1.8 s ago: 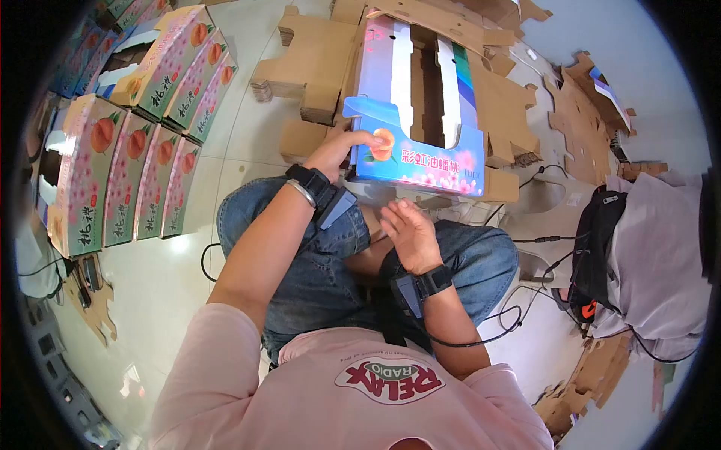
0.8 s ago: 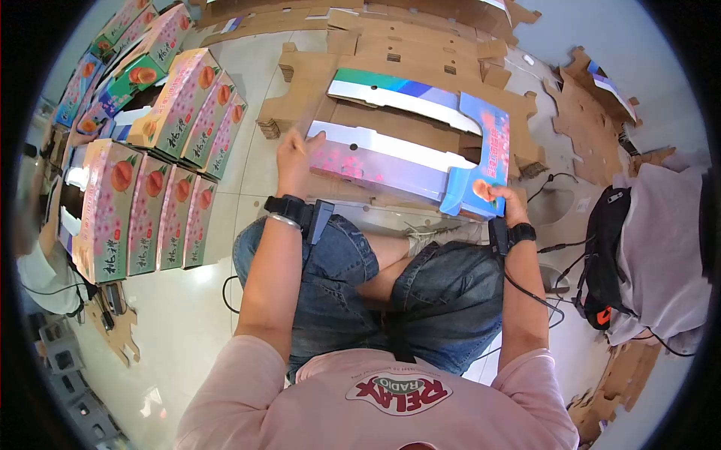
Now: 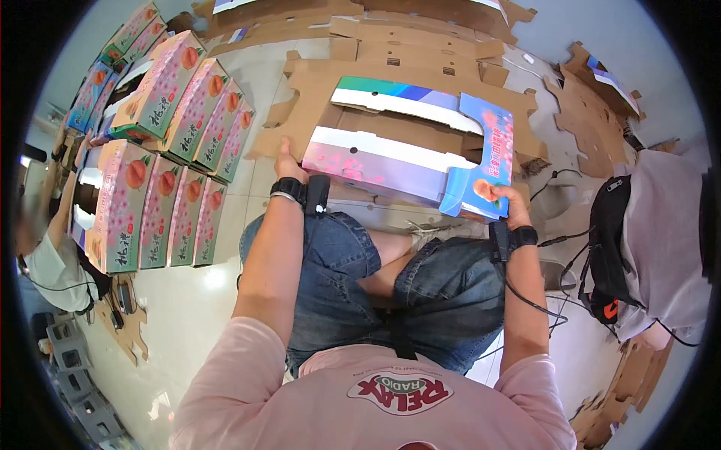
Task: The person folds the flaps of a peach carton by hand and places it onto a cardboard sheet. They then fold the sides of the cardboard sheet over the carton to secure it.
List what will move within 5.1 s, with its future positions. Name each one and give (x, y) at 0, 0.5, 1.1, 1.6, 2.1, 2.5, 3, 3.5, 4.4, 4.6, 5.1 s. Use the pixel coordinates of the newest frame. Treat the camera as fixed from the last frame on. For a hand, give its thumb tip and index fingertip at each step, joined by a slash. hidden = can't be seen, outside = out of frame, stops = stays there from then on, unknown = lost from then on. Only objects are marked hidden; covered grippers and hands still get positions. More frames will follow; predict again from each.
peach carton (unfolds to a flat cardboard sheet): (403, 143) (400, 133) (389, 128) (378, 134) (372, 132) (376, 128) (393, 137) (410, 144) (412, 143) (413, 142) (406, 133)
left hand: (286, 135)/(295, 139) (294, 127)/(314, 134) (331, 138)/(334, 141) (361, 159)/(363, 160) (371, 158)/(368, 160) (369, 158)/(358, 158) (357, 151)/(351, 147) (354, 147)/(353, 139) (352, 138)/(354, 131) (357, 141)/(355, 129) (342, 133)/(349, 128)
right hand: (496, 188)/(487, 183) (489, 187)/(480, 184) (471, 192)/(463, 187) (445, 198)/(442, 186) (427, 200)/(429, 196) (440, 166)/(467, 158) (459, 232)/(459, 214) (505, 199)/(501, 187) (467, 180)/(475, 172) (452, 188)/(463, 172) (496, 172)/(483, 173)

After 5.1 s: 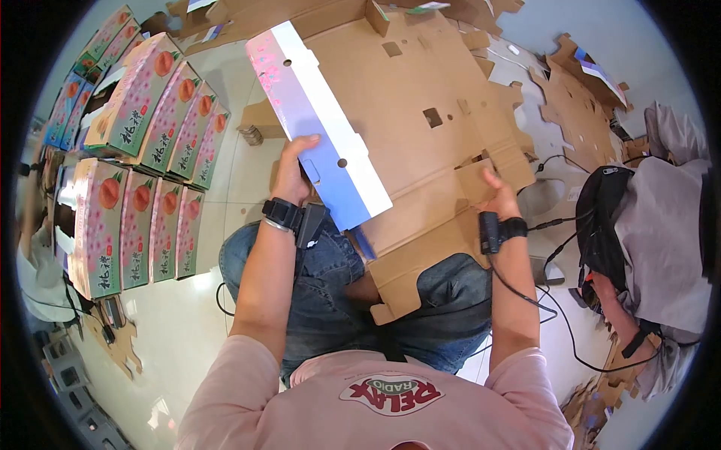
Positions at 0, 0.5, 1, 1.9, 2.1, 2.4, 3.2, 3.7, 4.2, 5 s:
peach carton (unfolds to a flat cardboard sheet): (385, 133) (362, 112) (348, 100) (399, 106) (405, 106) (408, 109) (394, 104) (388, 105) (385, 88) (384, 103)
left hand: (315, 137)/(324, 130) (291, 130)/(302, 122) (291, 116)/(289, 107) (421, 138)/(417, 137) (429, 159)/(427, 169) (332, 141)/(309, 124) (335, 136)/(332, 130) (330, 153)/(325, 139) (338, 167)/(336, 139) (318, 174)/(315, 167)
right hand: (481, 171)/(468, 170) (500, 168)/(511, 157) (471, 199)/(469, 191) (475, 174)/(474, 173) (479, 168)/(470, 172) (492, 160)/(501, 167) (489, 166)/(485, 168) (475, 174)/(475, 166) (478, 176)/(476, 173) (473, 186)/(475, 184)

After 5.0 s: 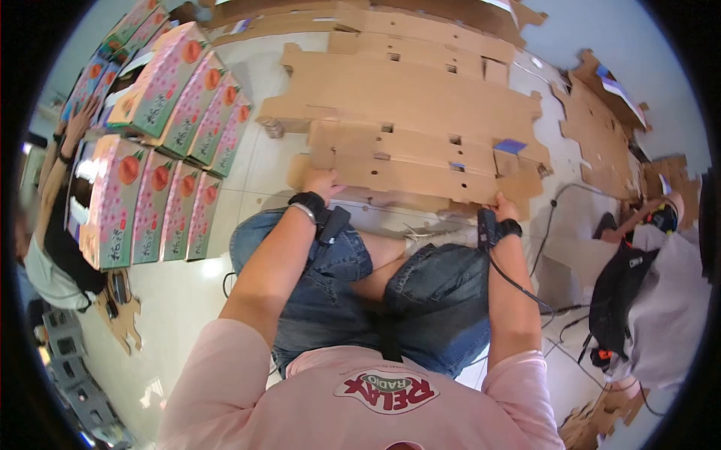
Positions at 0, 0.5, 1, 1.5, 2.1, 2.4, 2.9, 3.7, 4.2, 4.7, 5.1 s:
peach carton with blue and pink end flaps: (155, 81) (155, 81) (155, 81) (155, 81) (155, 81) (155, 81) (155, 81) (163, 34) (356, 47) (377, 44) (477, 84)
left hand: (336, 171)/(333, 164) (337, 174)/(334, 166) (306, 146)/(286, 131) (340, 182)/(330, 152) (353, 186)/(339, 131) (352, 186)/(340, 130) (291, 96)/(275, 54) (169, 84)/(148, 51) (320, 83)/(328, 53) (351, 86)/(359, 53) (460, 115)/(467, 98)
right hand: (487, 196)/(490, 194) (483, 205)/(493, 202) (525, 212)/(529, 217) (473, 199)/(491, 191) (488, 167)/(519, 150) (476, 175)/(499, 153) (444, 194)/(483, 169) (441, 194)/(485, 168) (439, 188)/(486, 167) stops

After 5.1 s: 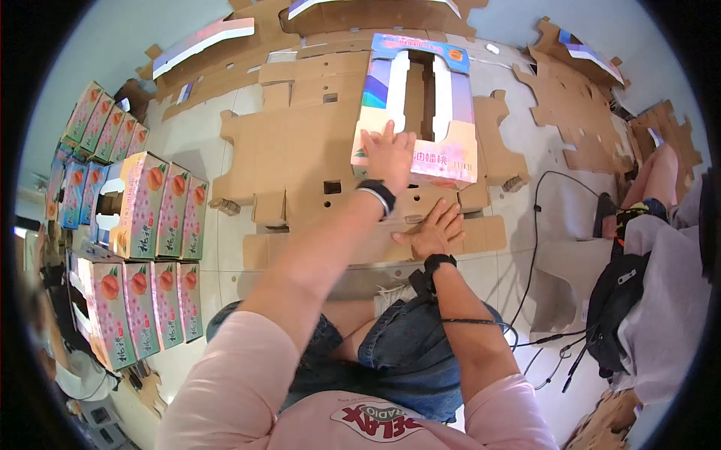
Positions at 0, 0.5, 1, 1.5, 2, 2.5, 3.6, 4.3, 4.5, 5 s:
peach carton with blue and pink end flaps: (417, 109) (336, 120) (288, 178) (286, 178) (351, 172) (442, 196) (367, 201) (360, 188) (357, 179) (337, 196)
left hand: (401, 156)/(406, 133) (314, 185)/(320, 148) (280, 245)/(283, 213) (286, 243)/(284, 218) (348, 270)/(349, 236) (403, 272)/(396, 227) (325, 266)/(327, 253) (304, 274)/(304, 245) (303, 271)/(302, 239) (416, 273)/(400, 237)
right hand: (394, 238)/(448, 201) (394, 239)/(447, 203) (405, 234)/(448, 199) (434, 227)/(444, 214) (494, 249)/(515, 238) (484, 250)/(504, 241) (424, 267)/(434, 253) (414, 287)/(416, 252) (412, 294)/(432, 239) (409, 293)/(430, 242)

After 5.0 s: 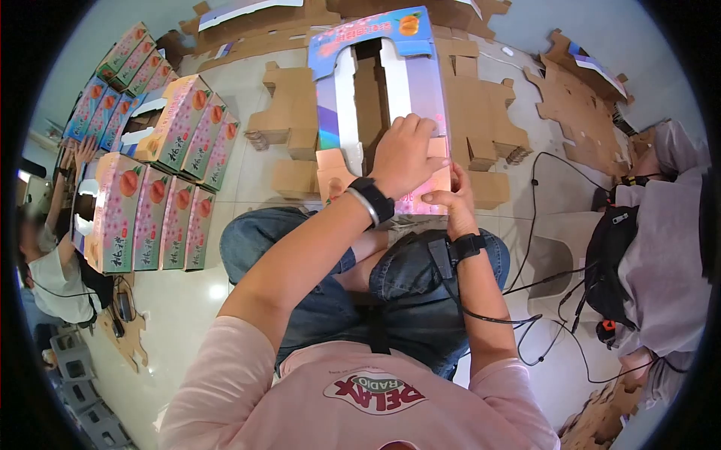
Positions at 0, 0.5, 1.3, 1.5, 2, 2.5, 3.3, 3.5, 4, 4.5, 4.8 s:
peach carton with blue and pink end flaps: (379, 110) (372, 121) (399, 114) (390, 120) (382, 128) (381, 127) (392, 132) (393, 128) (403, 112) (371, 117) (364, 128)
left hand: (441, 162)/(430, 131) (441, 161)/(426, 155) (335, 160)/(349, 163) (339, 170)/(352, 170) (354, 190)/(353, 171) (354, 193)/(350, 175) (358, 194)/(354, 174) (351, 181)/(355, 170) (361, 190)/(361, 164) (320, 155)/(332, 142) (338, 163)/(348, 160)
right hand: (430, 196)/(448, 164) (424, 201)/(438, 169) (449, 181)/(442, 176) (448, 180)/(441, 177) (372, 163)/(384, 139) (341, 160)/(356, 153) (354, 170)/(358, 152) (383, 204)/(389, 195) (415, 186)/(411, 180) (447, 166)/(440, 162) (434, 172)/(428, 169)

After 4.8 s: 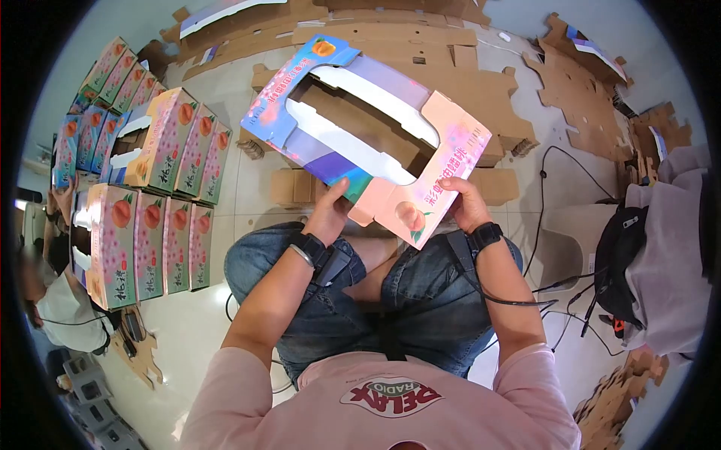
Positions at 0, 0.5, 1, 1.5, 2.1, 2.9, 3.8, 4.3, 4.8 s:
peach carton with blue and pink end flaps: (366, 135) (353, 128) (353, 123) (343, 136) (323, 129) (337, 141) (340, 139) (400, 132) (414, 142)
left hand: (342, 177)/(351, 170) (354, 183)/(335, 168) (352, 182)/(324, 160) (308, 167)/(309, 160) (303, 166)/(309, 175) (334, 172)/(339, 172) (312, 162)/(322, 165) (304, 155)/(309, 161) (329, 168)/(336, 168)
right hand: (444, 180)/(437, 176) (426, 176)/(432, 170) (446, 190)/(448, 174) (454, 183)/(447, 162) (439, 188)/(440, 168) (422, 188)/(417, 188) (447, 184)/(440, 185) (504, 163)/(495, 163) (530, 163)/(519, 166)

